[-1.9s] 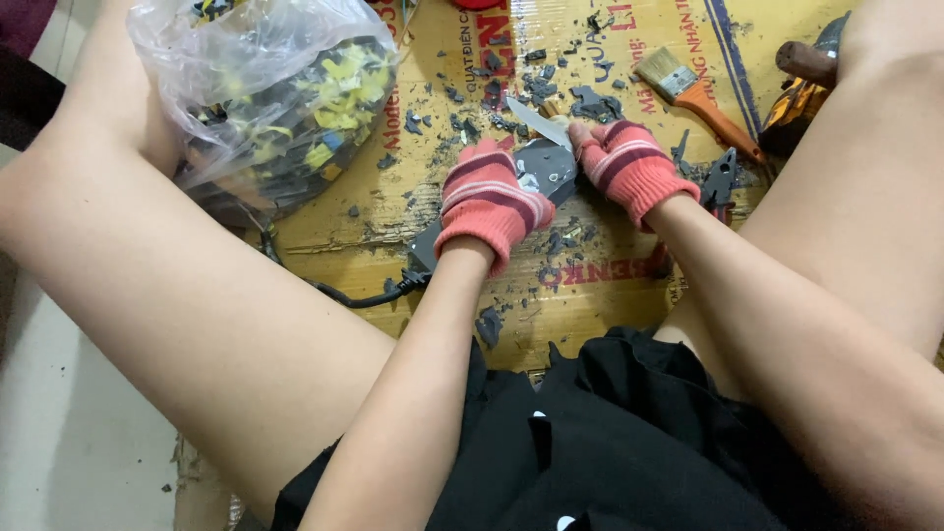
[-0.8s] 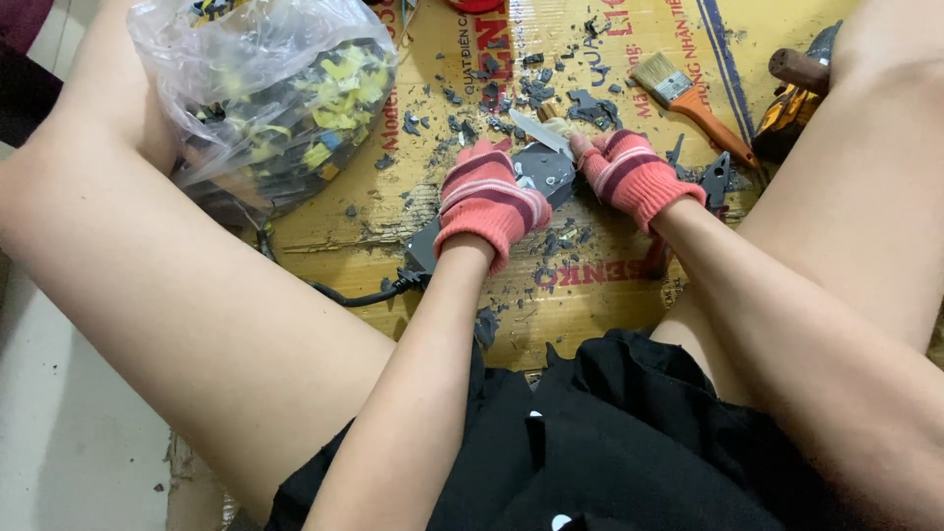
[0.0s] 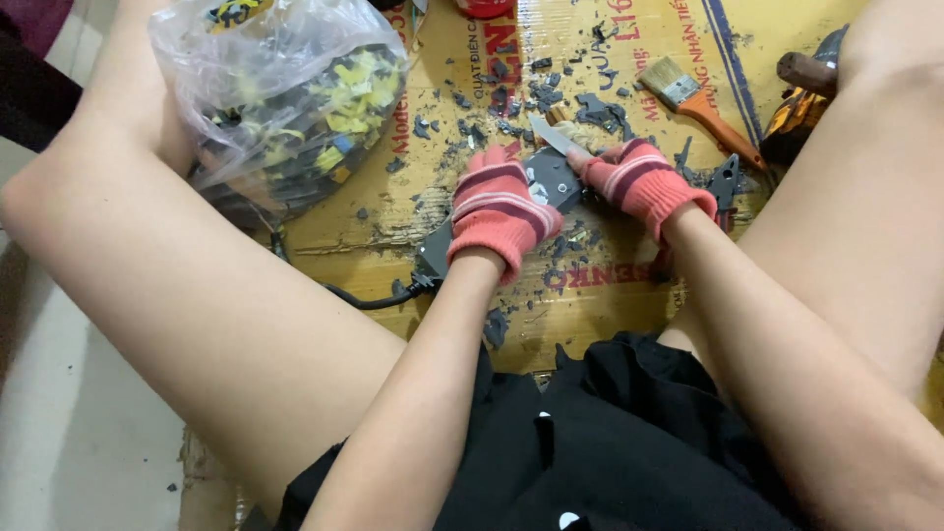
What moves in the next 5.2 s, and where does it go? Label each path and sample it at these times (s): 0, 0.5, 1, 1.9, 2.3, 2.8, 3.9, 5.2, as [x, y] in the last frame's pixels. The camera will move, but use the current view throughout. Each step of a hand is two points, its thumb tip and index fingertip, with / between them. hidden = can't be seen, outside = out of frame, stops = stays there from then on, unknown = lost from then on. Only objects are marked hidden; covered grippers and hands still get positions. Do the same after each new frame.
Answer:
small knife with steel blade: [565, 145] [598, 135] [579, 116] [569, 128] [564, 137] [564, 141] [561, 132] [563, 140]
left hand: [545, 219]/[511, 177] [581, 223]/[512, 188] [558, 212]/[513, 165] [567, 207]/[519, 155] [576, 201]/[516, 151] [569, 211]/[523, 156] stops
right hand: [584, 174]/[587, 192] [574, 159]/[602, 167] [598, 129]/[588, 145] [595, 128]/[599, 165] [593, 131]/[610, 173] [592, 141]/[605, 186] [579, 143]/[602, 167] [590, 143]/[603, 186]

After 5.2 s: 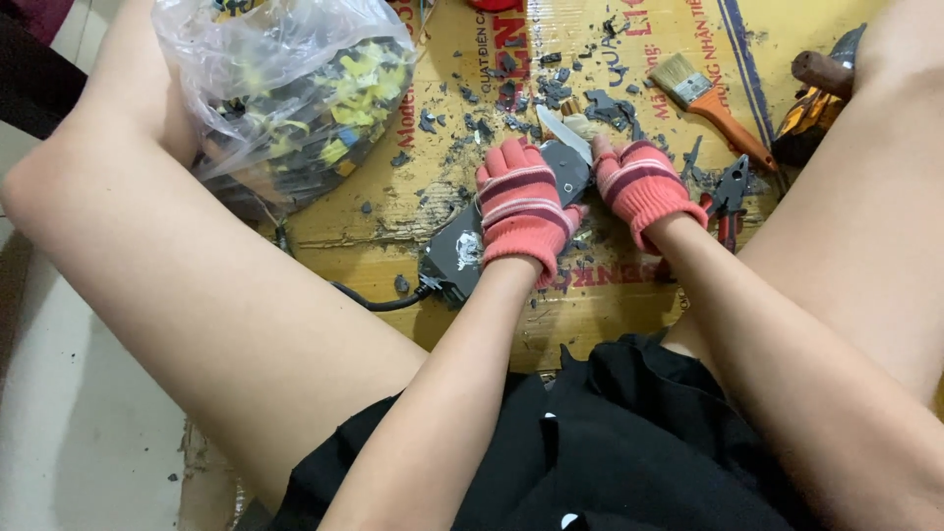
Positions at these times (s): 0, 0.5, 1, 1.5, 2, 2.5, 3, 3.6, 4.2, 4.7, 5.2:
left hand: [575, 212]/[530, 155] [573, 215]/[526, 156] [574, 206]/[527, 155] [583, 210]/[534, 111] [579, 214]/[543, 129] [587, 204]/[534, 90] [576, 205]/[541, 105] [576, 201]/[534, 111] [574, 201]/[536, 119] [579, 208]/[539, 125] [580, 205]/[540, 127]
right hand: [601, 143]/[614, 187] [585, 133]/[591, 157] [583, 126]/[595, 158] [577, 131]/[588, 165] [576, 145]/[584, 174] [597, 132]/[598, 163] [576, 127]/[592, 166] [574, 119]/[597, 160] [574, 121]/[600, 161] [575, 129]/[589, 162] [574, 131]/[588, 165]

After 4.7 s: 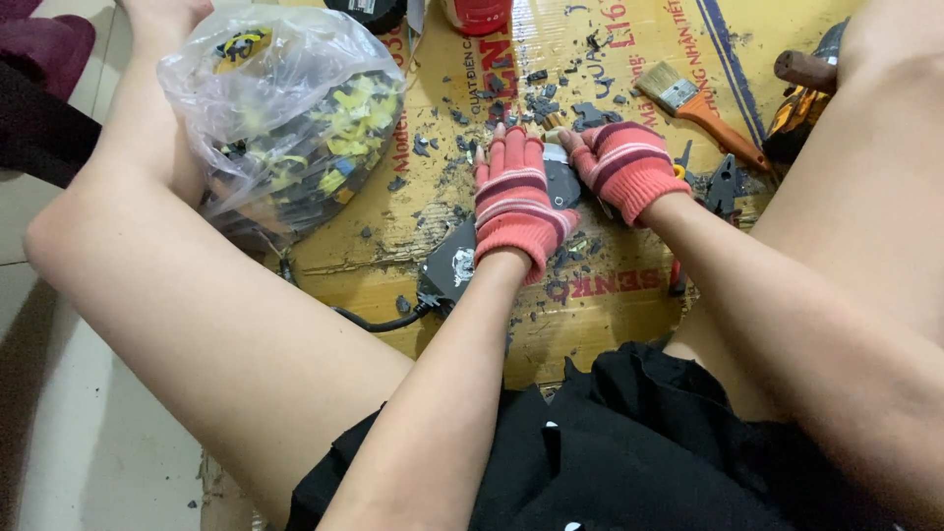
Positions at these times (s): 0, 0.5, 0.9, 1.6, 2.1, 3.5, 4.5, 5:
small knife with steel blade: [556, 152] [557, 153] [557, 156] [565, 142] [556, 150] [564, 156] [563, 149] [617, 88]
right hand: [565, 139]/[582, 169] [563, 140]/[581, 172] [564, 145]/[581, 173] [560, 152]/[575, 155] [571, 139]/[581, 161] [573, 162]/[578, 174] [570, 171]/[581, 172] [620, 113]/[647, 118]

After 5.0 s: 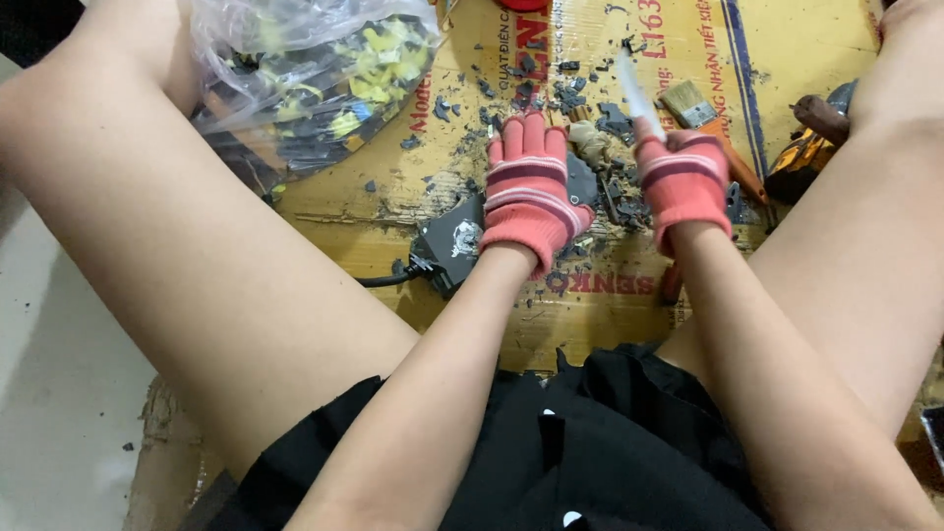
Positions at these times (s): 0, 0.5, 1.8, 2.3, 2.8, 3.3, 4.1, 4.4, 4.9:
small knife with steel blade: [639, 103] [661, 89] [617, 95] [605, 127] [610, 125] [572, 150] [626, 142] [582, 149] [562, 142]
left hand: [581, 215]/[554, 134] [594, 217]/[545, 164] [590, 213]/[549, 153] [592, 211]/[550, 155] [579, 216]/[546, 156] [575, 214]/[536, 154] [568, 211]/[524, 181] [570, 189]/[520, 182] [571, 179]/[524, 178]
right hand: [639, 128]/[660, 138] [657, 107]/[673, 134] [633, 134]/[625, 124] [624, 150]/[622, 145] [629, 130]/[621, 168] [604, 149]/[606, 190] [627, 167]/[649, 186] [605, 162]/[610, 176] [584, 149]/[590, 160]

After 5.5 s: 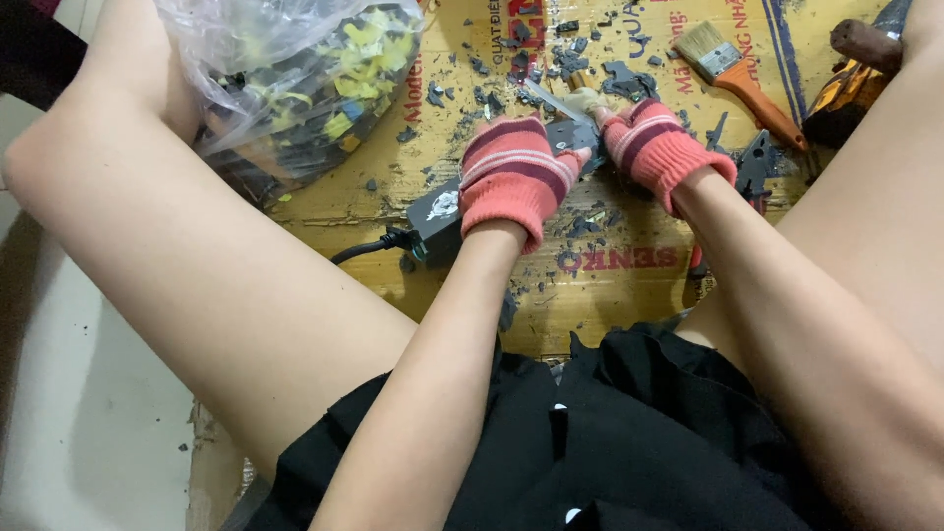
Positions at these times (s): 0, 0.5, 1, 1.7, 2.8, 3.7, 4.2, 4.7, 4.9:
small knife with steel blade: [568, 111] [569, 111] [615, 67] [580, 91] [558, 105] [553, 110] [555, 110] [635, 25] [671, 40]
right hand: [601, 115]/[607, 150] [613, 123]/[622, 158] [592, 107]/[615, 111] [601, 101]/[608, 130] [582, 101]/[589, 138] [579, 105]/[595, 147] [577, 118]/[589, 133] [621, 60]/[635, 78] [652, 105]/[674, 62]

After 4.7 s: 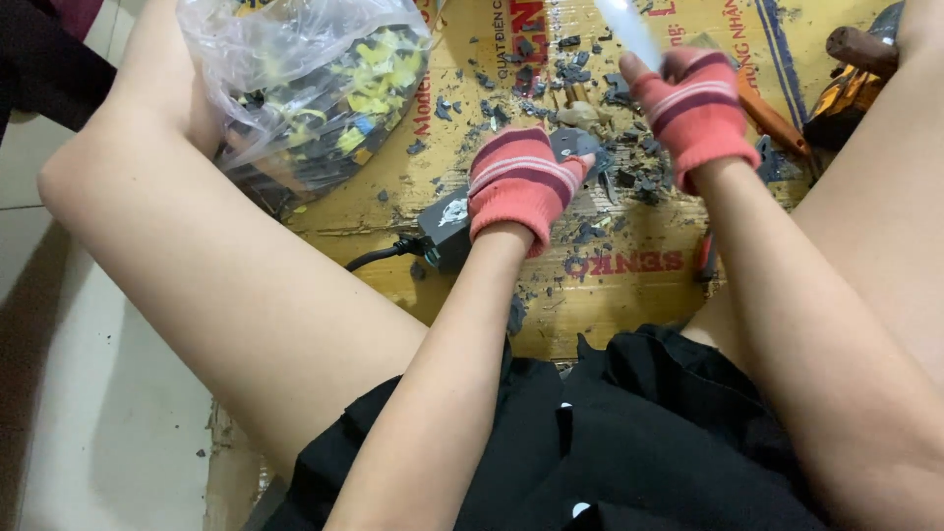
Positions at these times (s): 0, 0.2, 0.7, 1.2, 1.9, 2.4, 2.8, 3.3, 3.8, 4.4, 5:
small knife with steel blade: [634, 35] [671, 49] [635, 70] [588, 116] [561, 124] [561, 126] [562, 122] [557, 122] [548, 135] [562, 117] [568, 112]
left hand: [583, 158]/[537, 170] [581, 158]/[536, 170] [581, 159]/[536, 171] [584, 156]/[544, 161] [585, 162]/[540, 164] [582, 172]/[541, 173] [584, 177]/[543, 176] [583, 169]/[540, 168] [574, 170]/[541, 167] [577, 148]/[532, 140] [577, 138]/[524, 130]
right hand: [621, 70]/[636, 87] [654, 113]/[675, 70] [633, 118]/[639, 96] [621, 127]/[627, 133] [592, 122]/[588, 143] [592, 126]/[589, 133] [591, 130]/[586, 133] [584, 139]/[590, 145] [568, 152]/[584, 152] [588, 133]/[602, 140] [597, 138]/[594, 148]

